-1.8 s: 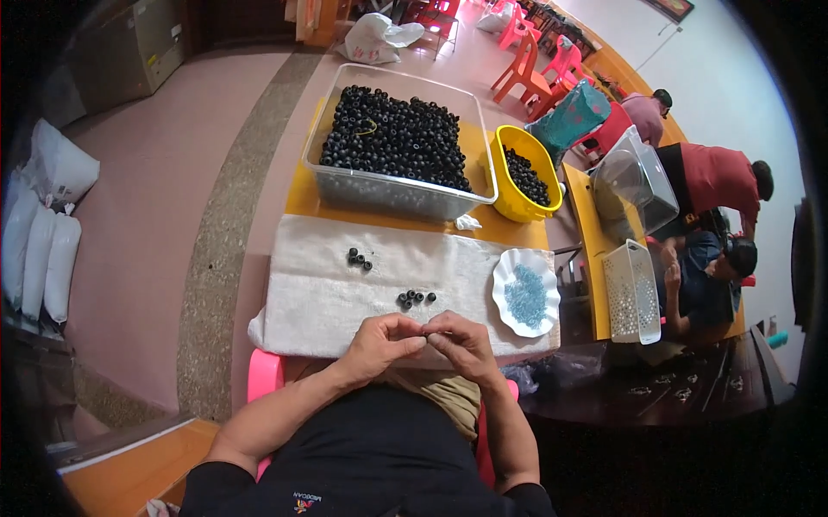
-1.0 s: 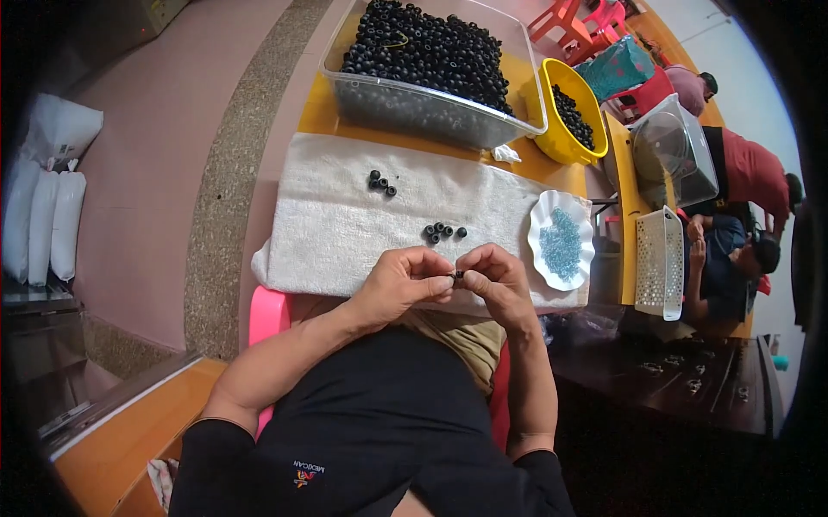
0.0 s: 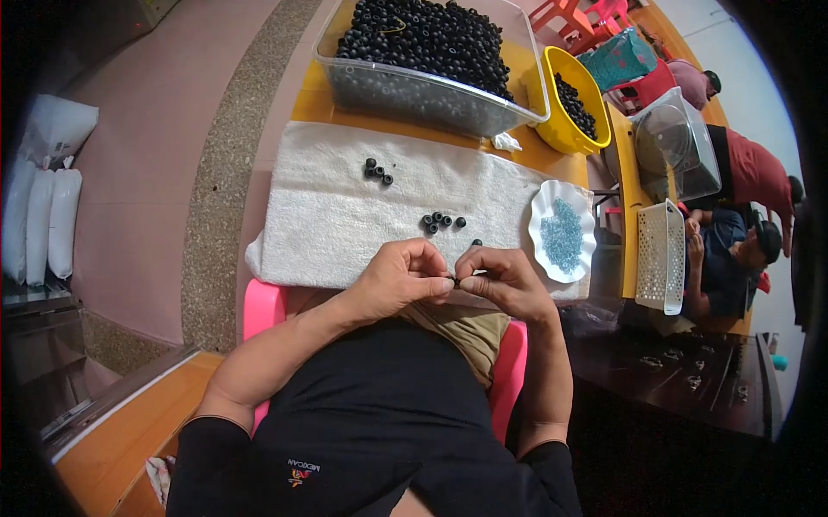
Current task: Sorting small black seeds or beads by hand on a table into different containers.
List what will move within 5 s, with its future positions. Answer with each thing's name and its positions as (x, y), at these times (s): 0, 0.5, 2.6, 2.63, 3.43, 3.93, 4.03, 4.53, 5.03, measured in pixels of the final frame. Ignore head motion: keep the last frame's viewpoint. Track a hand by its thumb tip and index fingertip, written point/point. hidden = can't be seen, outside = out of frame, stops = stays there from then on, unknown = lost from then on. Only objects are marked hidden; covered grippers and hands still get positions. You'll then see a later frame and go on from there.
black bead: (455, 282) (452, 284) (471, 264) (471, 264) hidden hidden hidden hidden hidden
black bead: (461, 222) (461, 222) (461, 222) (461, 222) (461, 222) (461, 222) (461, 222) (465, 218) (446, 259)
left hand: (447, 282)/(444, 273) (447, 290)/(443, 276) (441, 260)/(444, 257) (441, 260)/(444, 256) (435, 261)/(437, 257) (433, 254)/(433, 250) (430, 250)/(432, 247) (429, 250)/(430, 246) (435, 261)/(432, 249)
right hand: (463, 286)/(464, 282) (461, 288)/(461, 286) (463, 270)/(492, 245) (464, 270)/(493, 245) (589, 150)/(598, 140) (522, 199)/(524, 188) (490, 229)/(493, 215) (464, 232)/(465, 215) (439, 272)/(440, 246)

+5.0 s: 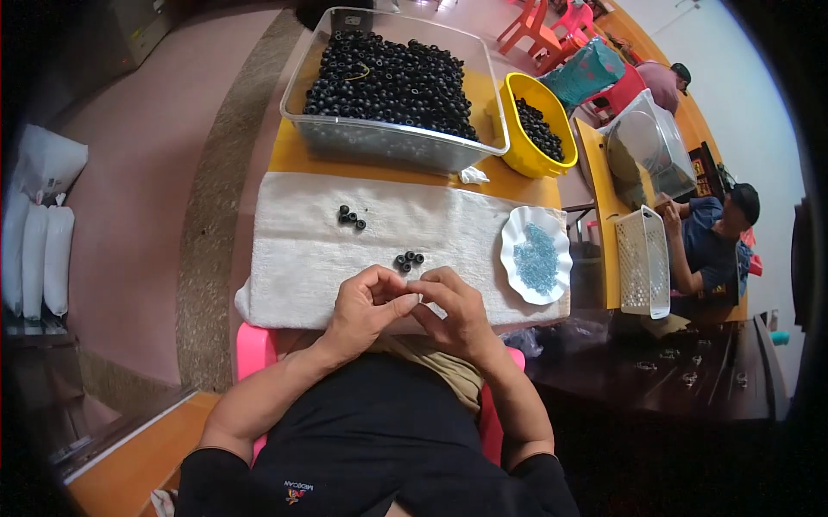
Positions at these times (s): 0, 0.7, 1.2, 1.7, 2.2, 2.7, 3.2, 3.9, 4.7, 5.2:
black bead: (419, 296) (375, 257) (383, 267) (368, 258) (367, 255) (366, 255) (375, 259) hidden hidden hidden
small cluster of black beads: (349, 217) (349, 217) (349, 217) (352, 213) (378, 224) (402, 249) (398, 242) hidden hidden hidden
left hand: (410, 298)/(407, 287) (378, 266)/(374, 257) (390, 275)/(389, 262) (373, 262)/(366, 249) (373, 259)/(367, 252) (372, 261)/(369, 254) (380, 267)/(378, 257) (387, 284)/(392, 277) stops
right hand: (416, 307)/(413, 284) (444, 282)/(446, 272) (443, 274)/(435, 261) (353, 223)/(353, 201) (382, 230)/(378, 217) (413, 249)/(404, 239) (396, 250)/(399, 231) (410, 147)/(393, 133) (381, 147)/(353, 115) (385, 140)/(380, 133)

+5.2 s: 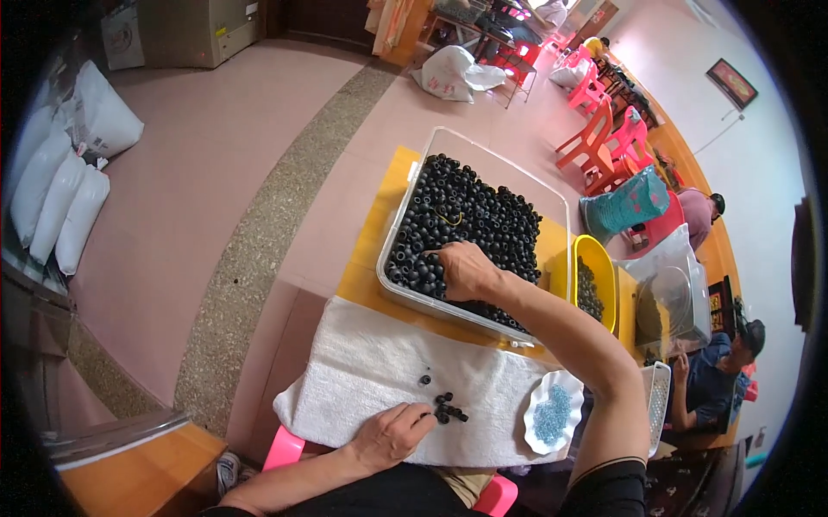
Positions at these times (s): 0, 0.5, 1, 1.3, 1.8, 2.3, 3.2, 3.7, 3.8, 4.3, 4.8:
handful of black beads: hidden hidden hidden (442, 261) (498, 233) (481, 350) (455, 377) (444, 387) stops
left hand: (421, 427)/(428, 419) (420, 424)/(428, 419) (422, 422)/(429, 418) (423, 422)/(425, 419) (431, 420)/(434, 409) (441, 357)/(471, 319) (458, 340)/(467, 333) (457, 334)/(456, 333) (457, 336)/(458, 335) (452, 351)/(445, 350) (450, 368)/(448, 356)
right hand: (451, 281)/(447, 271) (451, 292)/(447, 277) (444, 290)/(440, 275) (448, 276)/(434, 261) (486, 249)/(480, 236) (464, 358)/(469, 339) (459, 349)/(456, 345) (457, 342)/(453, 339) (457, 343)/(452, 340) (436, 404)/(462, 386) (422, 419)/(456, 382)

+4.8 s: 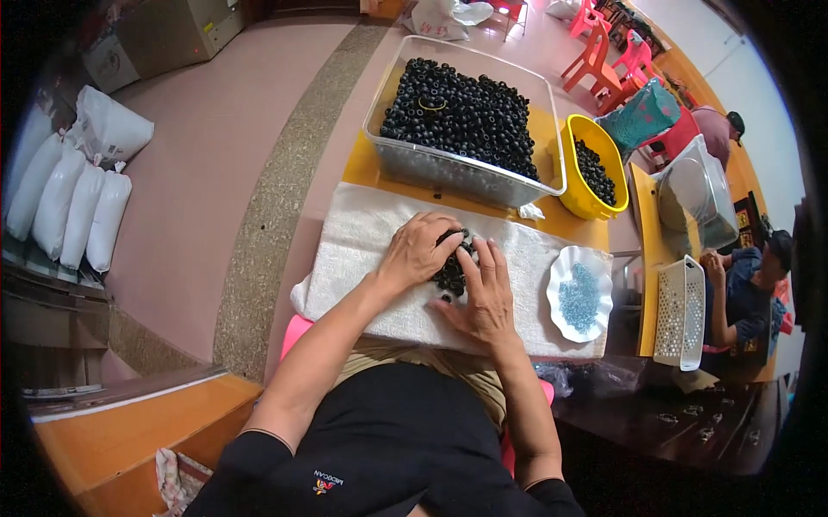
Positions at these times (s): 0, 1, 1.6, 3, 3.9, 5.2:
black bead: hidden hidden hidden hidden (448, 310) (461, 322)
left hand: (456, 237)/(454, 228) (421, 263)/(424, 248) (416, 274)/(418, 261) (439, 303)/(441, 289) (441, 310)/(446, 299) (457, 327)/(455, 319)
right hand: (438, 301)/(463, 248) (472, 290)/(482, 273) (475, 281)/(480, 262) (438, 307)/(441, 289) (446, 315)/(454, 300) (563, 303)/(563, 298)

